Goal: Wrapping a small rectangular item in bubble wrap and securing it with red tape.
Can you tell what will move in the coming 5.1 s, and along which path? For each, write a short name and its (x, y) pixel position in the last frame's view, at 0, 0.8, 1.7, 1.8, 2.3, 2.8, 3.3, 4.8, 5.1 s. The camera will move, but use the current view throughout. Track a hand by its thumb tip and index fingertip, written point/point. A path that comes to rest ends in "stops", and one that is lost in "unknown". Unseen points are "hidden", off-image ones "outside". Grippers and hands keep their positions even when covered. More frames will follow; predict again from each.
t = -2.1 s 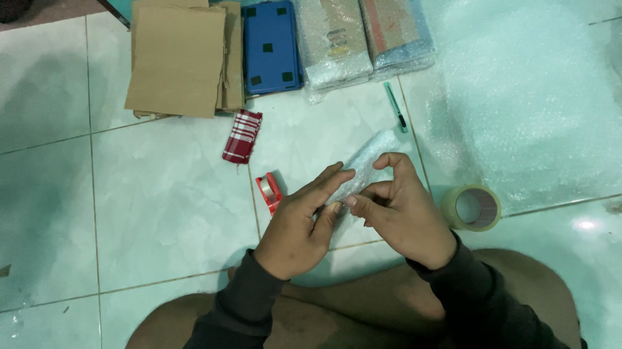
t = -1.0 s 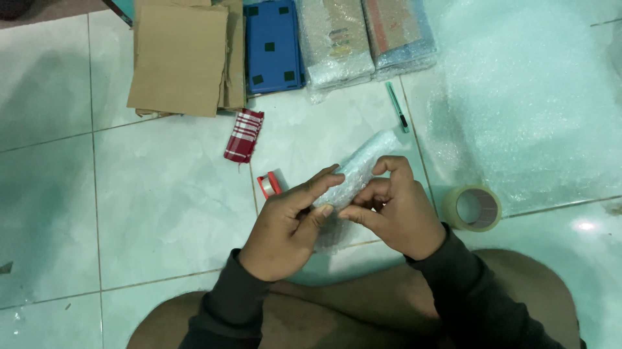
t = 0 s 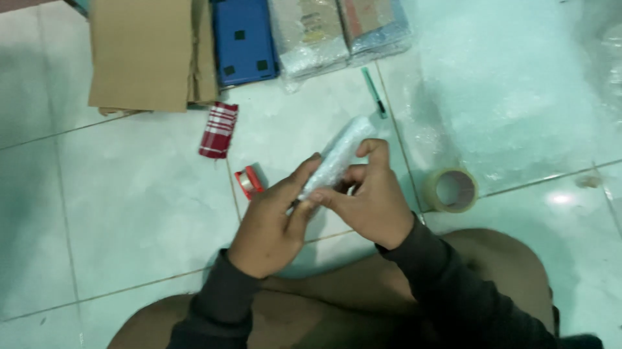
bubble-wrapped cardboard packet: (336, 167) (342, 172) (296, 131) (301, 124) (355, 171) (353, 177) (343, 169) stops
red tape dispenser: (249, 182) (249, 182) (249, 182) (249, 182) (249, 182) (256, 189) (257, 175) (304, 162) (293, 160)
left hand: (311, 207)/(316, 161) (299, 203)/(309, 157) (239, 154)/(237, 127) (247, 163)/(246, 129) (299, 171)/(276, 152) (254, 173)/(222, 162) (269, 185)/(256, 179) (297, 155)/(290, 142) (284, 149)/(282, 142)
right hand: (322, 198)/(357, 156) (323, 198)/(352, 160) (362, 134)/(361, 146) (356, 143)/(349, 154) (369, 151)/(368, 130) (368, 142)/(390, 125) (317, 182)/(325, 159) (315, 178)/(312, 184) (312, 185)/(309, 192)

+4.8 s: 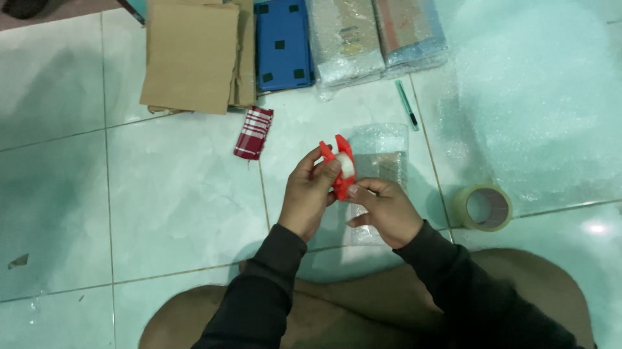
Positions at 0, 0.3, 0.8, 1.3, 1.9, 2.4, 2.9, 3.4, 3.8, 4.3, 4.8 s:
bubble-wrapped cardboard packet: (380, 174) (380, 174) (380, 174) (380, 174) (380, 174) (380, 174) (386, 181) (368, 197) (367, 213) (376, 221) (380, 223)
red tape dispenser: (340, 169) (330, 166) (327, 166) (327, 167) (328, 161) (280, 165) (275, 178) (282, 189) stops
left hand: (333, 162)/(325, 148) (321, 155)/(317, 148) (309, 150)/(318, 150) (301, 145)/(318, 152) (353, 180)/(333, 167) (304, 172)/(285, 165) (297, 184)/(256, 176) (345, 184)/(343, 187) (356, 194)/(352, 181) (354, 211)/(356, 182) (350, 212)/(357, 194)
right hand: (349, 185)/(344, 192) (345, 192)/(341, 199) (346, 196)/(345, 207) (345, 198)/(350, 214) (343, 193)/(350, 204) (375, 171)/(407, 144) (385, 163)/(421, 135) (390, 208)/(411, 117) (384, 187)/(400, 123) (396, 195)/(419, 119) (407, 200)/(422, 118)

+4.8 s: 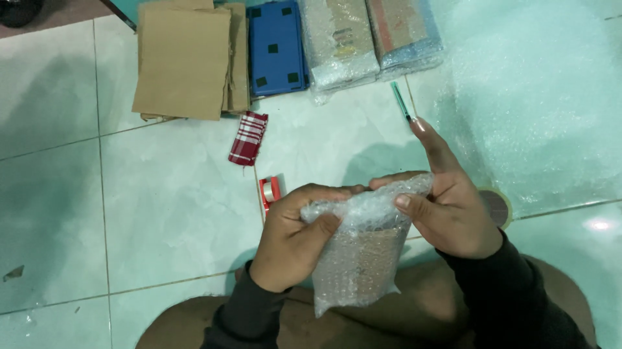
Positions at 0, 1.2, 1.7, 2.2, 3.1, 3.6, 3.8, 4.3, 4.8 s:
bubble-wrapped cardboard packet: (359, 242) (382, 273) (382, 261) (385, 250) (385, 248) (389, 251) (386, 249) (385, 261) (358, 244)
left hand: (340, 218)/(348, 199) (334, 282)/(355, 291) (327, 281)/(349, 290) (335, 262)/(362, 197) (343, 245)/(356, 226) (344, 242)/(361, 223) (344, 237)/(360, 218) (336, 237)/(351, 218) (330, 223)/(344, 203)
right hand: (398, 205)/(414, 120) (387, 258)/(361, 160) (378, 275)/(368, 159) (373, 258)/(375, 152) (399, 252)/(391, 139) (405, 246)/(396, 125) (410, 232)/(400, 124) (417, 229)/(413, 122) (431, 184)/(422, 156)

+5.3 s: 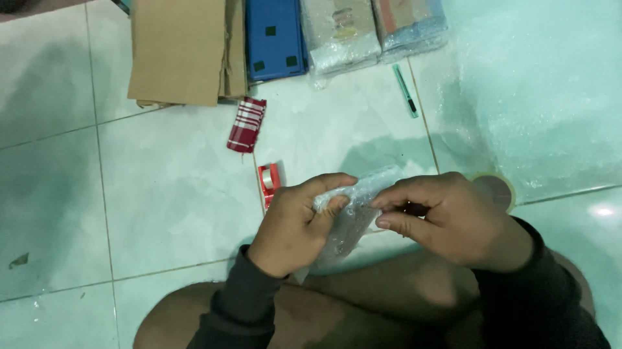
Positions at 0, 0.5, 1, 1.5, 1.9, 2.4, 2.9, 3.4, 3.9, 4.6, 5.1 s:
bubble-wrapped cardboard packet: (350, 213) (350, 209) (357, 198) (355, 203) (355, 205) (352, 199) (349, 197) (343, 189) (361, 204) (356, 205) (353, 200)
left hand: (338, 208)/(352, 186) (341, 204)/(352, 184) (343, 206)/(354, 185) (341, 208)/(355, 186) (350, 210)/(359, 187) (341, 202)/(350, 186) (339, 201)/(346, 182) (322, 186)/(321, 159) (355, 208)/(340, 167) (303, 160)/(308, 147) (258, 168)/(268, 145)
right hand: (388, 230)/(376, 200) (375, 228)/(373, 164) (359, 208)/(377, 157) (362, 209)/(376, 155) (363, 205)/(381, 151) (370, 208)/(379, 151) (359, 208)/(380, 139) (370, 193)/(408, 184) (354, 189)/(393, 132) (379, 194)/(378, 132) (384, 213)/(368, 177)

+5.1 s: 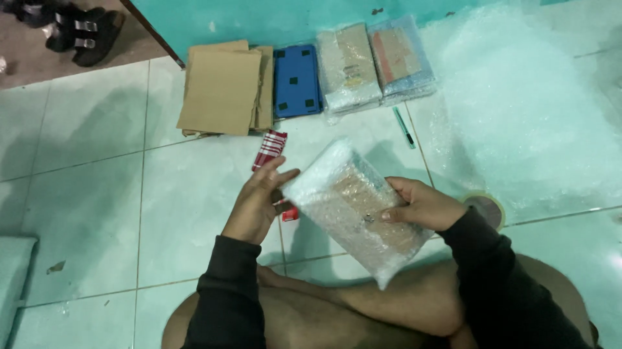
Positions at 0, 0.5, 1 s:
bubble-wrapped cardboard packet: (356, 211) (333, 148) (395, 169)
left hand: (278, 176)/(286, 162) (310, 200)/(312, 182) (371, 224)/(346, 179)
right hand: (382, 222)/(369, 193) (434, 152)/(410, 148) (416, 181)/(402, 156)

